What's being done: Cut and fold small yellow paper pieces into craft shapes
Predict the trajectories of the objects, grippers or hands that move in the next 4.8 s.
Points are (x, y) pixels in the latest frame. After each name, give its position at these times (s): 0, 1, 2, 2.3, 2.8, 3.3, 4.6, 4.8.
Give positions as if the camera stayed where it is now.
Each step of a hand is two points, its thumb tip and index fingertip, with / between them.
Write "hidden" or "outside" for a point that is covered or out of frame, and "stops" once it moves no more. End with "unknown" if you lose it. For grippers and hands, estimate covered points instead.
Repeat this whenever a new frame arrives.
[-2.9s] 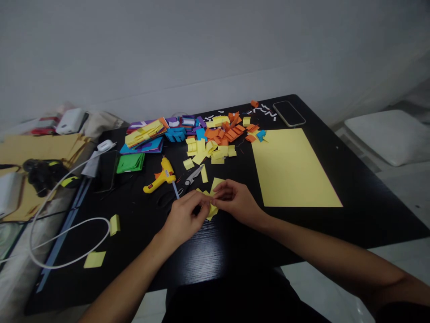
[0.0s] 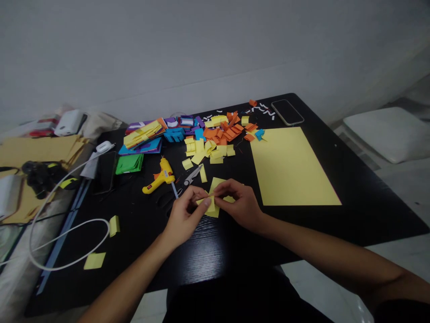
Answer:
right hand: (212, 198)/(214, 193) (210, 200)/(210, 193) (209, 201)/(209, 195) (208, 202)/(208, 197) (209, 200)/(207, 196) (209, 202)/(206, 198) (207, 205)/(210, 203) (207, 203)/(209, 202)

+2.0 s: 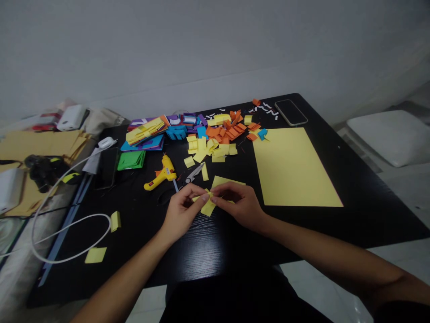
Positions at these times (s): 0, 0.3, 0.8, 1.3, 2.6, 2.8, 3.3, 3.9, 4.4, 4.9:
right hand: (211, 199)/(211, 193) (210, 200)/(210, 195) (211, 198)/(209, 194) (210, 200)/(208, 196) (209, 203)/(211, 201) (209, 202)/(210, 200) (207, 206)/(210, 205) (208, 204)/(209, 205) (208, 205)/(208, 209) (209, 205)/(210, 209)

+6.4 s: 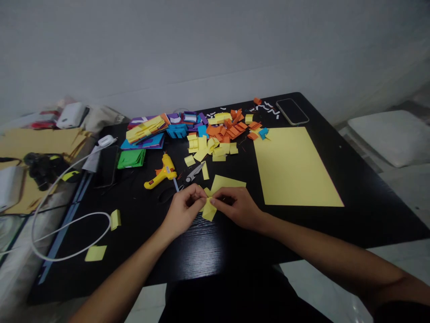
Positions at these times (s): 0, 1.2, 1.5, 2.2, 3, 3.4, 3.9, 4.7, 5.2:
small folded yellow paper piece: (208, 207) (210, 209) (209, 209) (207, 209) (208, 197) (209, 197) (211, 192) (207, 192) (205, 193)
left hand: (207, 198)/(205, 202) (210, 199)/(208, 204) (210, 201)/(207, 204) (208, 200)/(205, 204) (213, 201)/(210, 188) (208, 197)/(210, 192) (219, 207)/(203, 187) (205, 194)/(204, 188) (203, 194)/(205, 191)
right hand: (211, 200)/(211, 205) (211, 199)/(212, 204) (214, 199)/(213, 205) (211, 198)/(212, 203) (211, 198)/(211, 190) (212, 193)/(214, 192) (216, 190)/(215, 182) (209, 198)/(213, 192) (208, 200)/(212, 193)

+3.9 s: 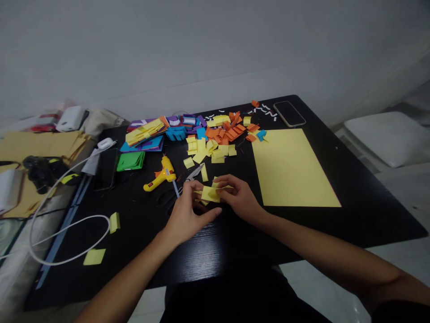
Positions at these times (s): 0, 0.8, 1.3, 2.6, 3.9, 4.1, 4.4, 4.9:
left hand: (218, 208)/(202, 189) (205, 196)/(203, 190) (202, 196)/(205, 193) (202, 197)/(207, 194) (208, 196)/(207, 192) stops
right hand: (215, 192)/(214, 184) (209, 200)/(212, 194) (208, 202)/(211, 195) (211, 205)/(208, 195) (211, 199)/(219, 184) (212, 198)/(219, 183) (210, 196)/(214, 195) (210, 197)/(214, 196)

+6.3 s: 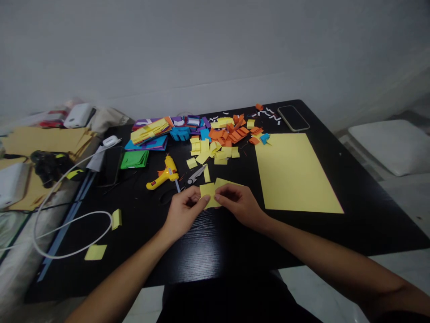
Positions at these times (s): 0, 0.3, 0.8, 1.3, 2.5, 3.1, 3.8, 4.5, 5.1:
left hand: (213, 197)/(208, 200) (211, 196)/(208, 199) (209, 193)/(206, 197) (213, 197)/(209, 201) (211, 199)/(209, 188) (211, 197)/(210, 196) (209, 200)/(210, 195) (209, 198)/(210, 201) (212, 198)/(208, 202)
right hand: (213, 197)/(215, 198) (213, 197)/(215, 199) (213, 197)/(214, 199) (211, 198)/(214, 199) (213, 196)/(210, 190) (213, 198)/(214, 196) (211, 200)/(212, 195) (215, 193)/(214, 197) (211, 201)/(215, 190)

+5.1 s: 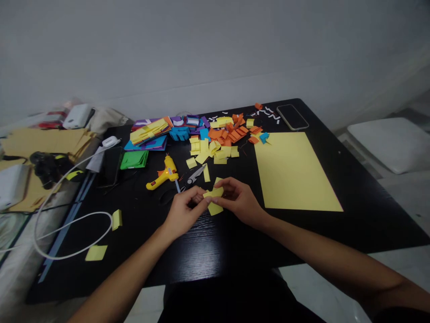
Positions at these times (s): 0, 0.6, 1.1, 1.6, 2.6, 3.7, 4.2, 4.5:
left hand: (212, 198)/(208, 202) (211, 196)/(209, 191) (207, 196)/(209, 197) (211, 198)/(210, 197) (213, 197)/(208, 199) (208, 196)/(210, 198) (211, 197)/(209, 191) (210, 197)/(209, 196)

